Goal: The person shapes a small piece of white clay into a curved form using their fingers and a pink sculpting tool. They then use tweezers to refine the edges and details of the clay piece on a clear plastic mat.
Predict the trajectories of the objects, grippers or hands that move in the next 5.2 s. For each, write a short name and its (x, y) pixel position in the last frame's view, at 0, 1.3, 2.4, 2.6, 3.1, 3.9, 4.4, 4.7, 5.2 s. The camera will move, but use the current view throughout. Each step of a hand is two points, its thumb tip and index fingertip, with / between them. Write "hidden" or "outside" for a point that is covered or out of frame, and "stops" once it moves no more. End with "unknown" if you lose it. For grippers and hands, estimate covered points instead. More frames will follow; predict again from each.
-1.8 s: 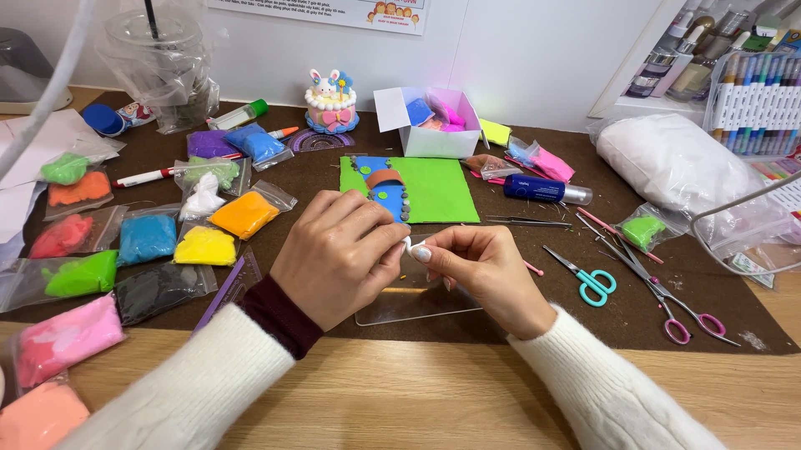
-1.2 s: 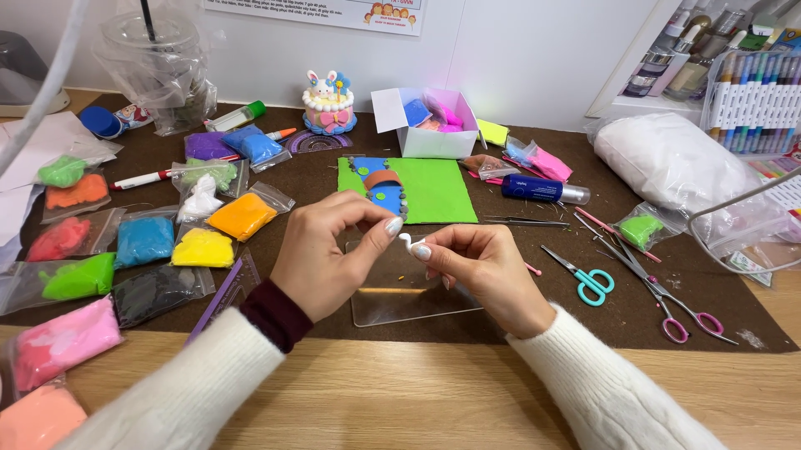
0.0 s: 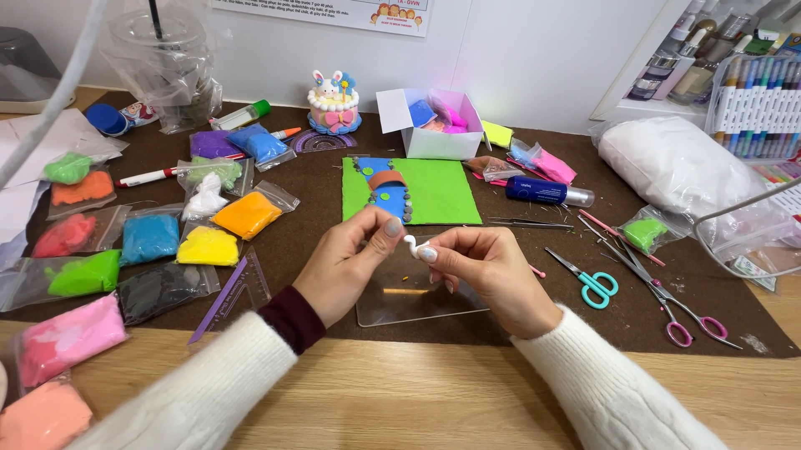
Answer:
small white clay swan figure: (417, 249) (405, 243) (396, 246) (396, 247) (364, 210) (387, 240) stops
metal tweezers: (531, 224) hidden hidden hidden (421, 291) (449, 265) (504, 297) stops
left hand: (397, 220)/(404, 241) (403, 244)/(415, 247) (399, 248)/(403, 244) (398, 248)/(402, 245) (362, 213)/(366, 205) (388, 239)/(390, 237) stops
right hand: (424, 252)/(420, 257) (469, 228)/(456, 217) (518, 222)/(523, 220) (528, 210)/(531, 206) (448, 313)/(427, 286) (470, 280)/(465, 251) (397, 322)/(397, 282) (401, 331)/(404, 290) (404, 328)/(404, 293)

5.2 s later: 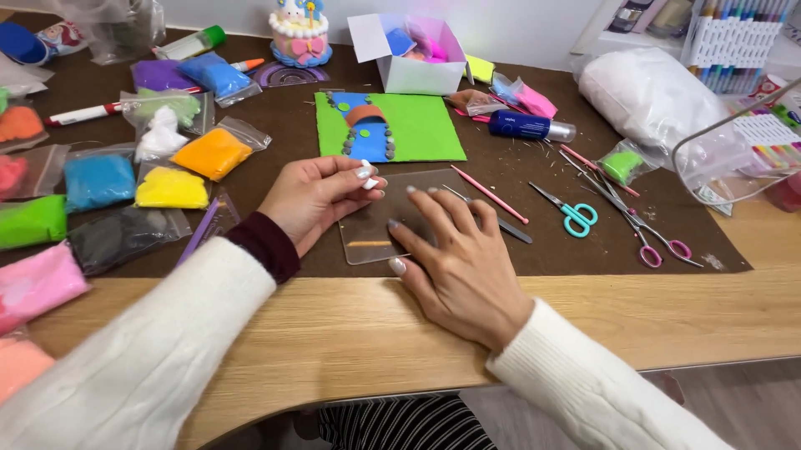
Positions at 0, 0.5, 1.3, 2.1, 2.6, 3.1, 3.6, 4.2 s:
small white clay swan figure: (369, 176) (369, 177) (371, 177) (373, 180) (373, 180) (399, 198) stops
metal tweezers: (499, 221) (499, 221) (480, 199) (437, 229) (433, 229) (432, 230) (434, 231) (440, 231)
left hand: (367, 175)/(371, 172) (371, 174)/(375, 173) (373, 176)/(377, 172) (375, 179)/(378, 175) (375, 178)/(378, 173) (404, 199)/(403, 192) stops
right hand: (395, 261)/(391, 227) (429, 217)/(412, 208) (494, 214)/(504, 213) (450, 240)/(450, 235) (450, 241)/(449, 241) (449, 246)/(450, 244) (448, 249)/(456, 256) (452, 247)/(458, 256)

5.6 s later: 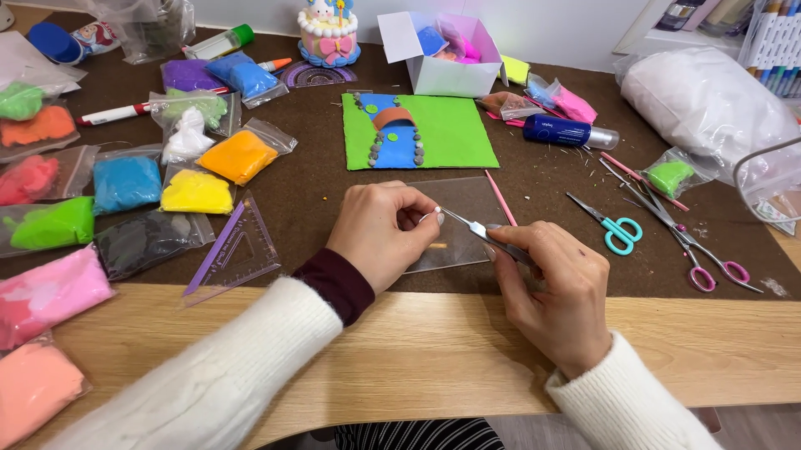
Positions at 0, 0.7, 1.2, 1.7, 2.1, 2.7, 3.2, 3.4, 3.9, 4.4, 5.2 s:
small white clay swan figure: (439, 215) (440, 216) (443, 216) (443, 217) (444, 218) (445, 218) (444, 218) (444, 218) (446, 218) (446, 218) (435, 196)
metal tweezers: (486, 234) (485, 233) (489, 233) (492, 236) (490, 237) (491, 237) (490, 237) (490, 237) (490, 237) (491, 236) (558, 211)
left hand: (436, 216)/(437, 218) (439, 216)/(439, 218) (439, 216)/(439, 218) (440, 218)/(440, 220) (441, 218)/(441, 221) (442, 219)/(442, 222) (442, 219)/(442, 222) (441, 219)/(441, 222) (442, 219)/(442, 222) (444, 220)/(445, 222) (438, 196)/(438, 180)
right hand: (495, 243)/(487, 233) (493, 244)/(489, 234) (498, 244)/(493, 236) (508, 241)/(499, 241) (505, 240)/(496, 241) (505, 239)/(495, 243) (506, 239)/(497, 244) (506, 239)/(497, 244) (506, 241)/(496, 245) (508, 239)/(498, 243) (558, 223)/(560, 201)

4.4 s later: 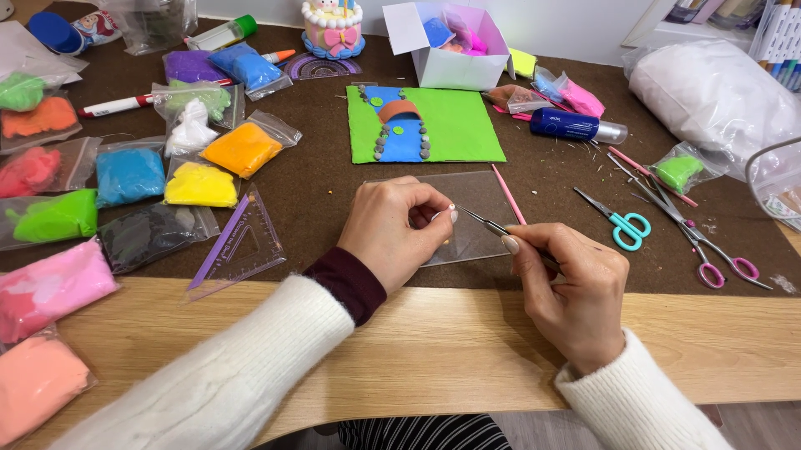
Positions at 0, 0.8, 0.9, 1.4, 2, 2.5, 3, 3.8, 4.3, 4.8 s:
small white clay swan figure: (453, 212) (442, 190) (444, 189) (439, 188) (435, 190) (444, 193) stops
pink ball-tipped sculpting tool: (512, 200) (512, 200) (512, 200) (512, 200) (536, 202) (570, 112) (540, 121) (537, 124) (535, 127) (531, 128)
metal tweezers: (501, 230) (568, 205) (570, 207) (584, 216) (605, 230) stops
left hand: (451, 214)/(452, 216) (446, 189)/(445, 173) (447, 190)/(444, 174) (444, 185)/(446, 181) (436, 190)/(440, 183) (442, 198)/(445, 191) (443, 200)/(447, 195) stops
right hand: (516, 233)/(506, 237) (566, 218)/(569, 195) (528, 214)/(524, 191) (484, 164)/(473, 157) (529, 216)/(537, 223) (541, 139)/(537, 133) (502, 148)/(501, 145) (500, 152)/(501, 150) stops

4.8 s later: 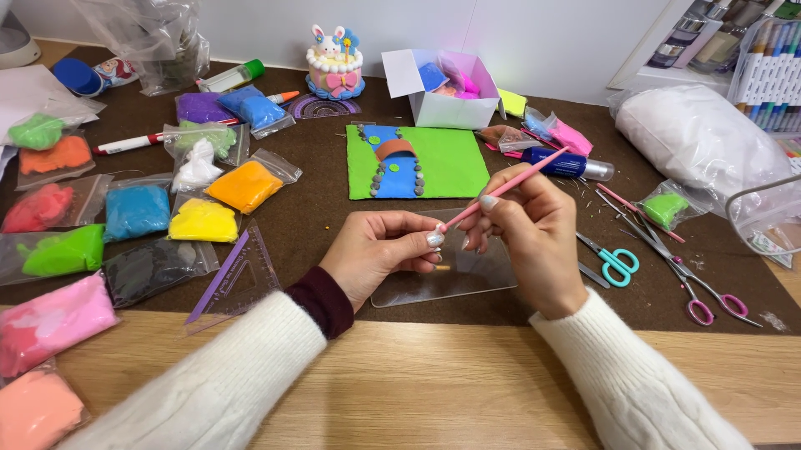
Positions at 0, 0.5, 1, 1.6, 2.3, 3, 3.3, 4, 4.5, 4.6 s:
small white clay swan figure: (438, 234) (438, 233) (437, 235) (434, 231) (434, 226) (432, 226) (432, 225) (431, 226) (423, 220) (421, 217)
pink ball-tipped sculpting tool: (506, 188) (507, 186) (489, 212) (476, 225) (474, 221) (475, 221) (481, 215) (503, 204) (545, 173) (554, 177)
left hand: (438, 242)/(442, 230) (438, 244)/(441, 230) (442, 244)/(443, 232) (441, 240)/(437, 231) (440, 232)/(436, 225) (438, 229)/(434, 222) (437, 230)/(433, 223) (437, 225)/(433, 219) (424, 220)/(420, 207) (423, 220)/(419, 207)
right hand: (485, 198)/(486, 196) (488, 194)/(488, 191) (462, 220)/(463, 217) (454, 227)/(454, 225) (460, 214)/(456, 219) (463, 212)/(461, 218) (467, 216)/(465, 215) (488, 200)/(486, 200) (521, 180)/(514, 186) (521, 191)/(517, 193)

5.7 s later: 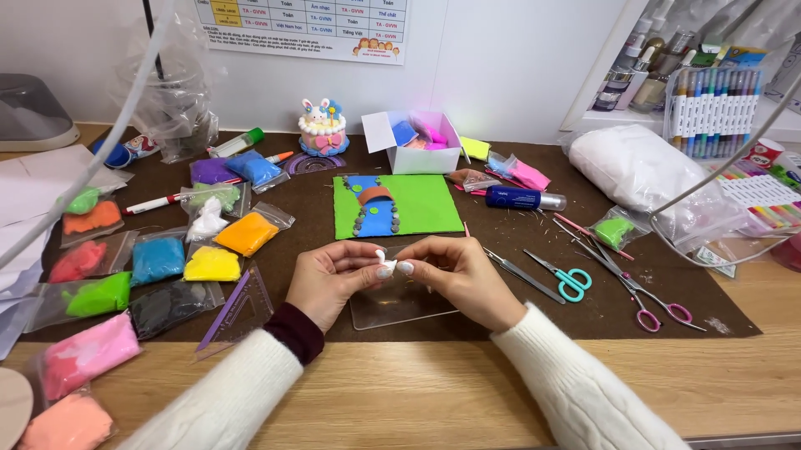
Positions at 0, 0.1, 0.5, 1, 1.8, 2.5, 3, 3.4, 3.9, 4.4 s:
pink ball-tipped sculpting tool: (467, 230) (467, 230) (467, 230) (467, 230) (385, 258) (385, 261) (380, 260) (381, 263) (416, 219) (386, 235)
left hand: (389, 269)/(381, 250) (392, 270)/(382, 252) (388, 257)/(389, 251) (387, 258)/(388, 249) (385, 253)/(397, 248) (386, 256)/(402, 252) (387, 258)/(405, 251) (388, 259)/(406, 252) (394, 263)/(404, 258) (398, 263)/(406, 262)
right hand: (402, 268)/(396, 261) (399, 268)/(393, 260) (403, 258)/(402, 255) (482, 246)/(487, 249) (426, 265)/(415, 263) (424, 265)/(419, 263) (421, 259)/(412, 261) (420, 262)/(411, 266) (438, 228)/(441, 227) (416, 237)/(416, 237)

